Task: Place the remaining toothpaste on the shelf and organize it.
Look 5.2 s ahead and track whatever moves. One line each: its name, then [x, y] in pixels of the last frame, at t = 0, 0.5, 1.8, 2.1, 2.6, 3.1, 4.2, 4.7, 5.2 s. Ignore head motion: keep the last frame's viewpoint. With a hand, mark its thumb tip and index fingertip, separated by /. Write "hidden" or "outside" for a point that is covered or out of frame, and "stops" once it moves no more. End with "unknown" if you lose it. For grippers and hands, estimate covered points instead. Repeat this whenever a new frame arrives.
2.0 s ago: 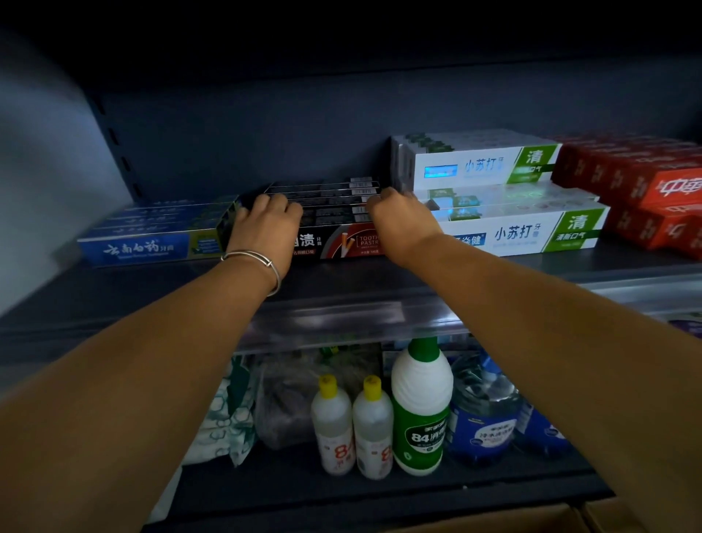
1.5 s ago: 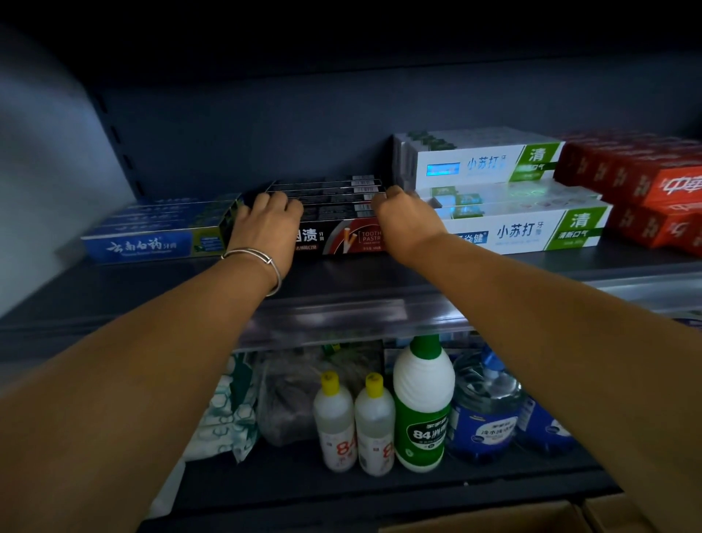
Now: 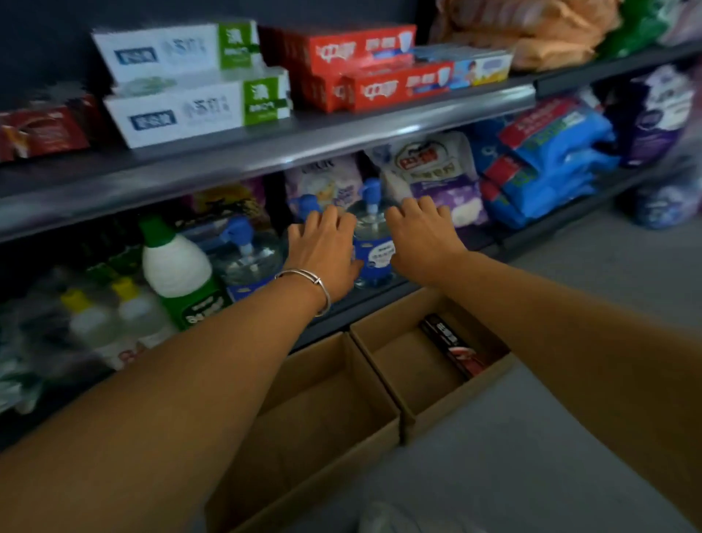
black and red toothpaste box: [453, 346] [453, 346] [453, 334] [456, 321] [440, 279] [375, 261] [51, 203] outside outside
left hand: [364, 255]/[352, 217] [417, 319]/[414, 291] [420, 338]/[427, 312] [422, 327]/[429, 300] [411, 290]/[415, 259] [341, 270]/[343, 230] [46, 249]/[11, 157] outside outside
right hand: [395, 248]/[392, 216] [438, 305]/[439, 285] [449, 346]/[461, 336] [449, 338]/[464, 322] [435, 294]/[448, 270] [379, 274]/[379, 240] [98, 221]/[59, 156] outside outside

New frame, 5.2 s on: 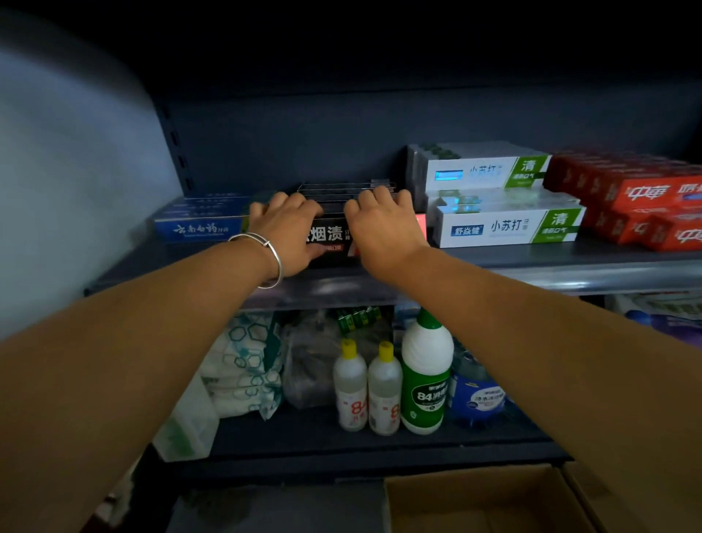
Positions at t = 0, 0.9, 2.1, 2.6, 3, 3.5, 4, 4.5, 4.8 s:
left hand: [331, 241]/[324, 204] [317, 242]/[318, 208] [293, 243]/[304, 211] [289, 237]/[299, 209] [282, 241]/[294, 211] [229, 237]/[237, 210] [197, 233]/[185, 196] [188, 238]/[164, 206] [181, 229]/[179, 212]
right hand: [371, 238]/[357, 205] [355, 240]/[344, 211] [363, 229]/[354, 220] [357, 229]/[352, 219] [344, 231]/[344, 224] [269, 225]/[279, 195] [247, 232]/[263, 210] [248, 238]/[264, 211] [257, 233]/[265, 207]

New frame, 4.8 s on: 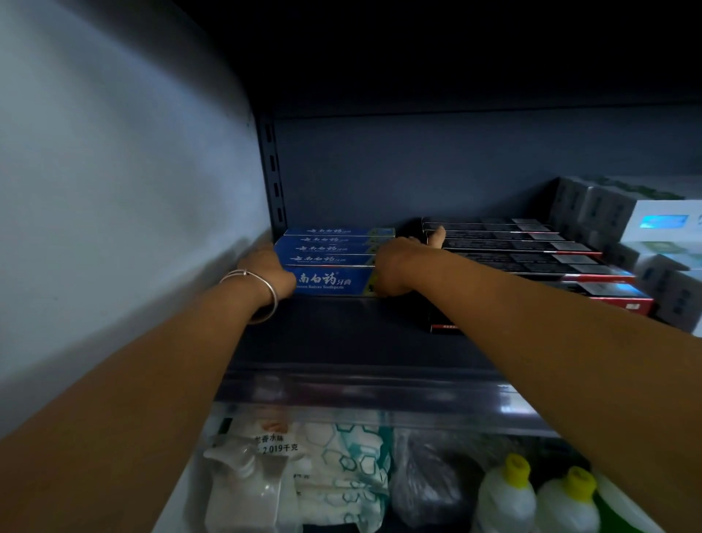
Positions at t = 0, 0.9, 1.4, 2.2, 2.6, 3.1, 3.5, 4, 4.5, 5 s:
black and red toothpaste box: [540, 306] [540, 306] [540, 306] [540, 306] [540, 306] [540, 306] [540, 306] [540, 306] [540, 306] [525, 311]
row of blue toothpaste boxes: [331, 264] [333, 263] [333, 262] [334, 262] [335, 262] [335, 262] [336, 264] [356, 258] stops
left hand: [288, 278]/[284, 254] [284, 270]/[289, 252] [281, 268]/[284, 249] [275, 232]/[273, 234] [279, 233]/[278, 239] [282, 237]/[279, 243] [284, 239]/[278, 245] [355, 237]/[362, 214] [422, 273]/[418, 275] [432, 294]/[422, 277]
right hand: [385, 287]/[389, 252] [405, 265]/[393, 246] [415, 258]/[399, 222] [419, 254]/[394, 225] [413, 254]/[396, 241] [406, 254]/[396, 250] [406, 250]/[394, 230] [475, 241]/[462, 238] [633, 261]/[603, 258] [655, 294]/[605, 275]

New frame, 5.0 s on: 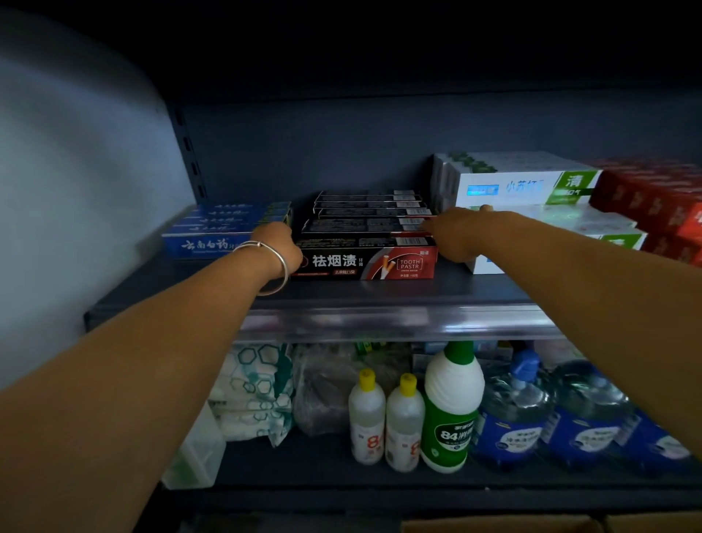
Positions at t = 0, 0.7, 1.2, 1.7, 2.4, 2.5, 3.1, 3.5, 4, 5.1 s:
left hand: [286, 251]/[288, 238] [310, 258]/[294, 237] [294, 255]/[297, 245] [297, 218]/[296, 230] [303, 219]/[308, 220] [303, 219]/[309, 223] [302, 217]/[309, 222] [303, 215]/[311, 218] [306, 211]/[309, 215] [302, 226]/[303, 236]
right hand: [444, 244]/[425, 232] [444, 243]/[431, 234] [440, 236]/[437, 234] [451, 229]/[431, 212] [453, 227]/[427, 211] [445, 224]/[421, 210] [418, 216]/[416, 215] [415, 209]/[416, 216] [418, 213]/[418, 219] [399, 253]/[418, 226]

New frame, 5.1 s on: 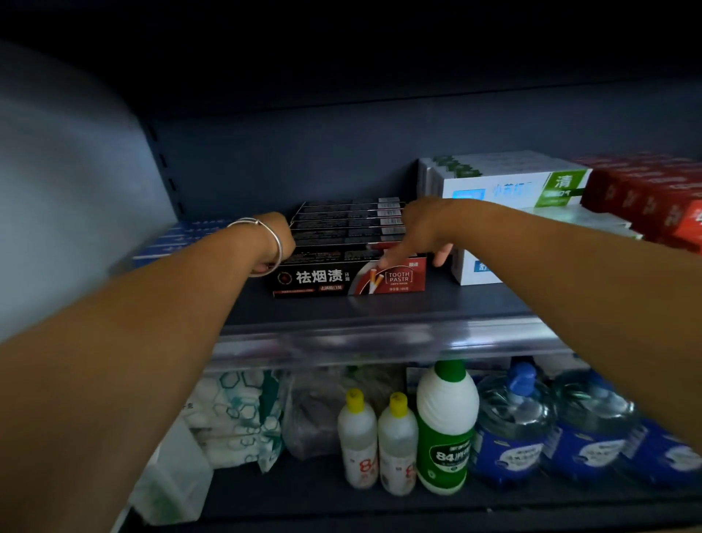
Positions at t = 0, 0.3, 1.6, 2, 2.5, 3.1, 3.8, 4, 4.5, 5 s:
black and red toothpaste box: [348, 275] [348, 273] [307, 272] stops
white and green toothpaste box: [494, 266] [494, 266] [494, 266] [536, 259] [523, 259] [522, 262] [524, 261] stops
left hand: [279, 242]/[280, 252] [272, 245]/[278, 251] [476, 285]/[466, 253] [473, 278]/[449, 255] [465, 276]/[442, 240] [473, 266]/[456, 239] [461, 262]/[442, 228] [450, 263]/[434, 245] [461, 260]/[444, 254] [459, 278]/[445, 261]
right hand: [379, 268]/[400, 237] [398, 274]/[407, 252] [623, 282]/[583, 263] [683, 259]/[670, 256] [635, 224]/[621, 219] [602, 209]/[581, 209] [586, 216]/[567, 212] [596, 221]/[583, 217] [605, 228]/[596, 225] [603, 231]/[592, 225]

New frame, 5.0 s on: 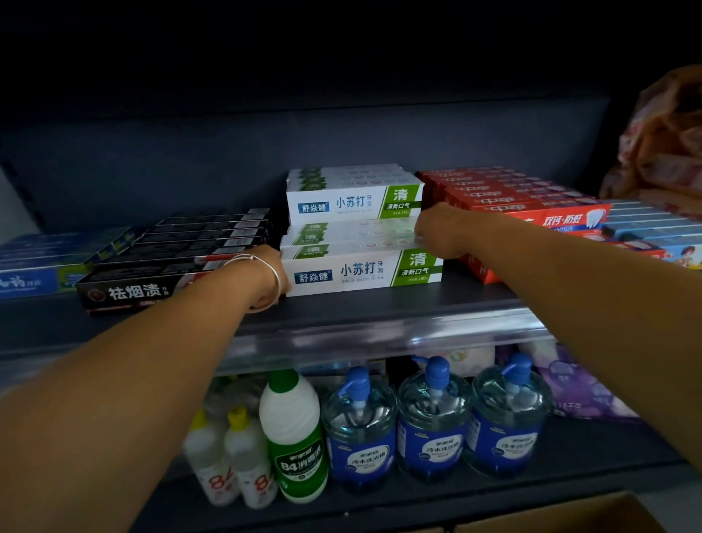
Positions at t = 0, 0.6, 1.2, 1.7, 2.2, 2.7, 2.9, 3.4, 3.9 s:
red toothpaste box: [599, 267] [599, 267] [599, 267] [604, 277] [601, 274] [580, 275] [576, 274] [587, 274] [587, 268]
left hand: [289, 289]/[286, 273] [282, 286]/[274, 275] [384, 304]/[371, 282] [530, 286]/[504, 253] [540, 275]/[497, 245] [529, 281]/[498, 246] [527, 281]/[499, 244] [537, 277]/[505, 245] [600, 260]/[573, 222]
right hand: [421, 242]/[419, 236] [429, 241]/[428, 236] [522, 269]/[503, 246] [621, 266]/[590, 248] [617, 257]/[597, 233] [610, 257]/[602, 235] [608, 261]/[603, 238] [617, 265]/[604, 230] [656, 233]/[631, 225]

